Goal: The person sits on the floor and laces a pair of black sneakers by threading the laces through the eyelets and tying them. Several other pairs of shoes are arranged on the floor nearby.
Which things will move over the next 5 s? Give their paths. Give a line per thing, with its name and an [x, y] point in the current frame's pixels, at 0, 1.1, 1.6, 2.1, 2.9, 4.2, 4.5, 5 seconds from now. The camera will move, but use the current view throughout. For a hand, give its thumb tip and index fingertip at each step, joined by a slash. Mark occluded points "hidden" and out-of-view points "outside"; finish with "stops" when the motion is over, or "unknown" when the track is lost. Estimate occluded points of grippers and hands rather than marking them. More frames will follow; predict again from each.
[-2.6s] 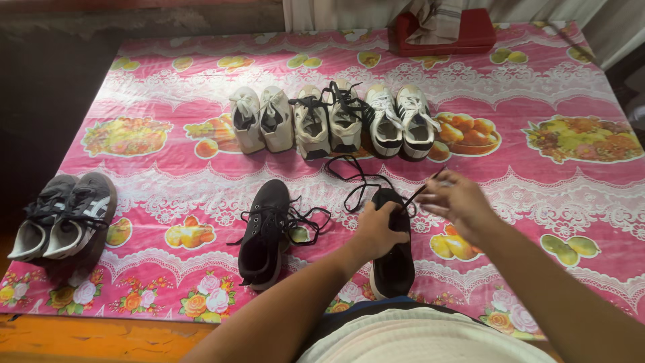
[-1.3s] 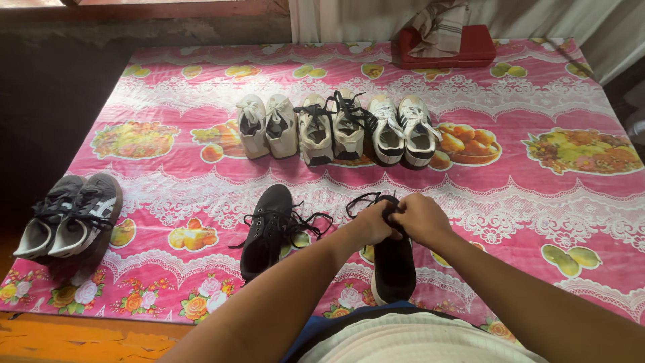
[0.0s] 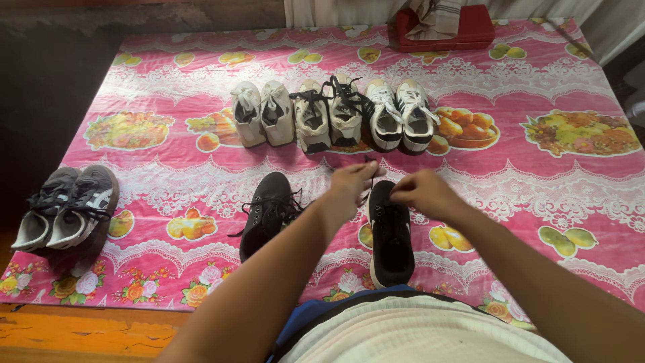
black shoelace: [375, 192] [389, 205] [389, 205] [389, 205] [387, 204] [450, 209] [443, 209] [420, 214]
left hand: [372, 166]/[376, 169] [371, 195]/[367, 190] [376, 196]/[373, 191] [374, 194]/[370, 189] [380, 208]/[374, 206] [383, 204]/[385, 188] [390, 215]/[384, 191] [387, 218]/[380, 189]
right hand: [396, 199]/[396, 196] [390, 212]/[388, 207] [390, 211]/[388, 206] [391, 212]/[388, 207] [387, 210]/[390, 208] [523, 152]/[521, 162] [396, 209]/[394, 197] [402, 203]/[409, 204]

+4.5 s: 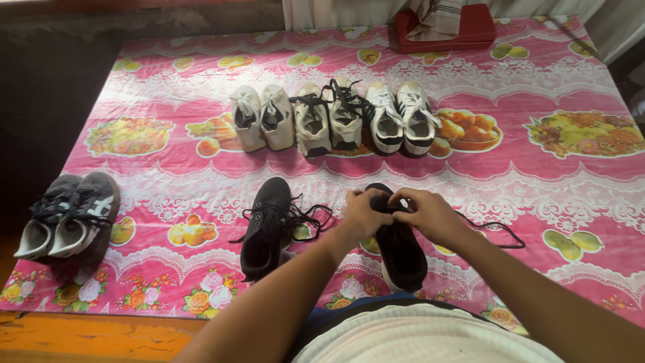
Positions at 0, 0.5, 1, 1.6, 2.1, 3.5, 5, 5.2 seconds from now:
black shoelace: [443, 215] [420, 220] [412, 228] [431, 217] [390, 172] [401, 99] [371, 197] [370, 198]
left hand: [389, 220]/[383, 196] [386, 224]/[379, 194] [387, 222]/[383, 194] [381, 198]/[376, 195] [397, 99]/[404, 115] outside [390, 223]/[374, 228] [380, 222]/[379, 219]
right hand: [395, 216]/[393, 203] [401, 208]/[409, 209] [396, 211]/[406, 226] [415, 192]/[427, 211] [466, 69]/[455, 78] outside [398, 217]/[400, 218] [395, 218]/[398, 216]

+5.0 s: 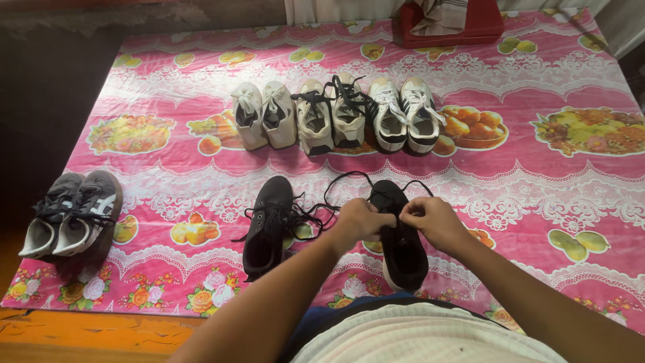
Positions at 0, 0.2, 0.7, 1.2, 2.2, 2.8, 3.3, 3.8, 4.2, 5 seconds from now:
black shoelace: [375, 197] [374, 198] [372, 199] [372, 199] [342, 189] [342, 198] [355, 202] [354, 200] [364, 214] [377, 198]
left hand: [394, 224]/[378, 228] [384, 222]/[383, 219] [378, 220]/[380, 218] [377, 221]/[378, 218] [268, 153]/[281, 157] [290, 148]/[288, 142] [353, 211]/[347, 210] [389, 201]/[366, 196] [383, 174]/[386, 179] [361, 124]/[369, 133]
right hand: [402, 218]/[404, 218] [399, 219]/[402, 217] [393, 222]/[397, 215] [388, 224]/[393, 221] [389, 228]/[398, 207] [396, 224]/[409, 219] [395, 229]/[407, 225] [392, 230]/[403, 228] [395, 218]/[398, 219] [372, 136]/[368, 151]

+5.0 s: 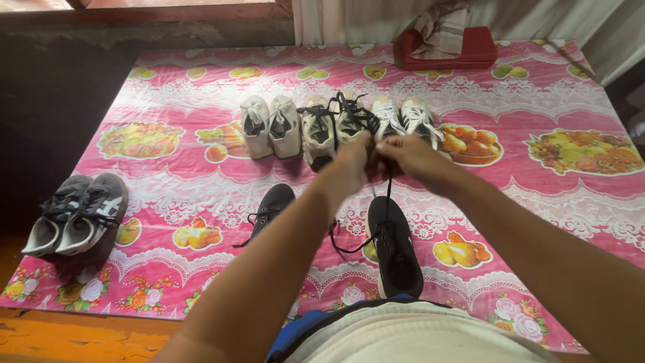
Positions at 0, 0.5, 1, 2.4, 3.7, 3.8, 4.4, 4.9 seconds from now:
black shoelace: [383, 207] [390, 206] [379, 215] [372, 223] [385, 237] [386, 238] [400, 231] [400, 227]
left hand: [368, 134]/[376, 143] [290, 96]/[294, 95] [337, 117]/[346, 117] [397, 234]/[395, 235] [380, 238]/[372, 231] [381, 239]/[375, 235] [379, 226]/[374, 223] [397, 241]/[381, 230]
right hand: [381, 146]/[376, 160] [381, 166]/[381, 181] [401, 187]/[400, 184] [409, 240]/[405, 239] [411, 237]/[414, 238] [406, 235]/[412, 238] [436, 244]/[441, 243] [413, 223]/[408, 221]

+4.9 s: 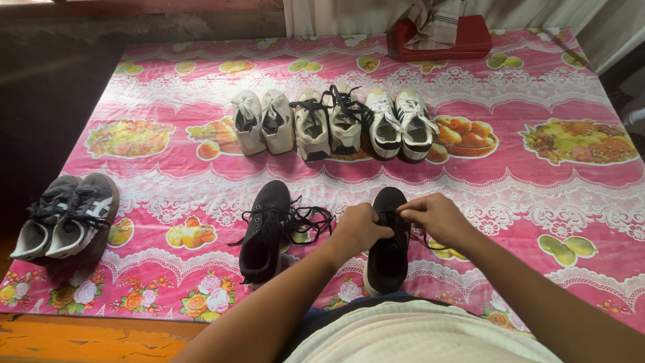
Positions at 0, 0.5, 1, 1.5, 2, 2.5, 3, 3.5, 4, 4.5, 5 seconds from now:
black shoelace: [393, 220] [379, 228] [379, 225] [345, 210] [335, 217] [340, 247] [348, 241] [349, 213] [338, 211] [336, 221] [348, 232]
left hand: [391, 234]/[374, 223] [373, 226]/[378, 222] [373, 225]/[374, 225] [268, 162]/[281, 160] [243, 159]/[246, 160] [306, 255]/[306, 251] [352, 233]/[350, 236] [279, 149]/[275, 152] [185, 141]/[193, 133] [211, 140]/[221, 140] [384, 219]/[377, 215]
right hand: [405, 215]/[401, 214] [391, 228]/[393, 225] [388, 228]/[387, 220] [386, 229]/[391, 218] [382, 218]/[379, 213] [368, 240]/[367, 229] [361, 220]/[358, 218] [366, 216]/[365, 214] [366, 218]/[365, 215] [367, 213]/[364, 211] [398, 238]/[401, 228]

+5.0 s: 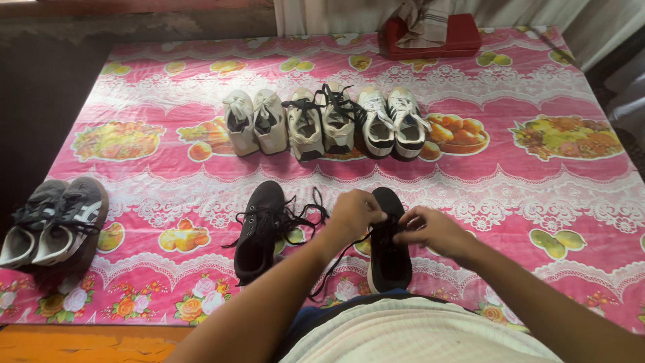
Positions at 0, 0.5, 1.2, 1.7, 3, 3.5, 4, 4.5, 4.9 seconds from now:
black shoelace: [348, 232] [360, 224] [362, 226] [361, 227] [435, 226] [393, 228] [390, 231] [409, 234] [389, 229]
left hand: [383, 218]/[376, 214] [389, 228]/[389, 227] [398, 235]/[389, 236] [396, 231]/[389, 233] [393, 228]/[378, 206] [382, 231]/[377, 230] [363, 228]/[361, 225] [396, 239]/[380, 225] [382, 242]/[376, 231]
right hand: [398, 238]/[401, 228] [409, 241]/[401, 236] [413, 242]/[404, 235] [413, 241]/[404, 234] [564, 203]/[557, 197] [408, 232]/[411, 236] [448, 239]/[457, 242] [440, 224]/[437, 230] [400, 233]/[394, 231]

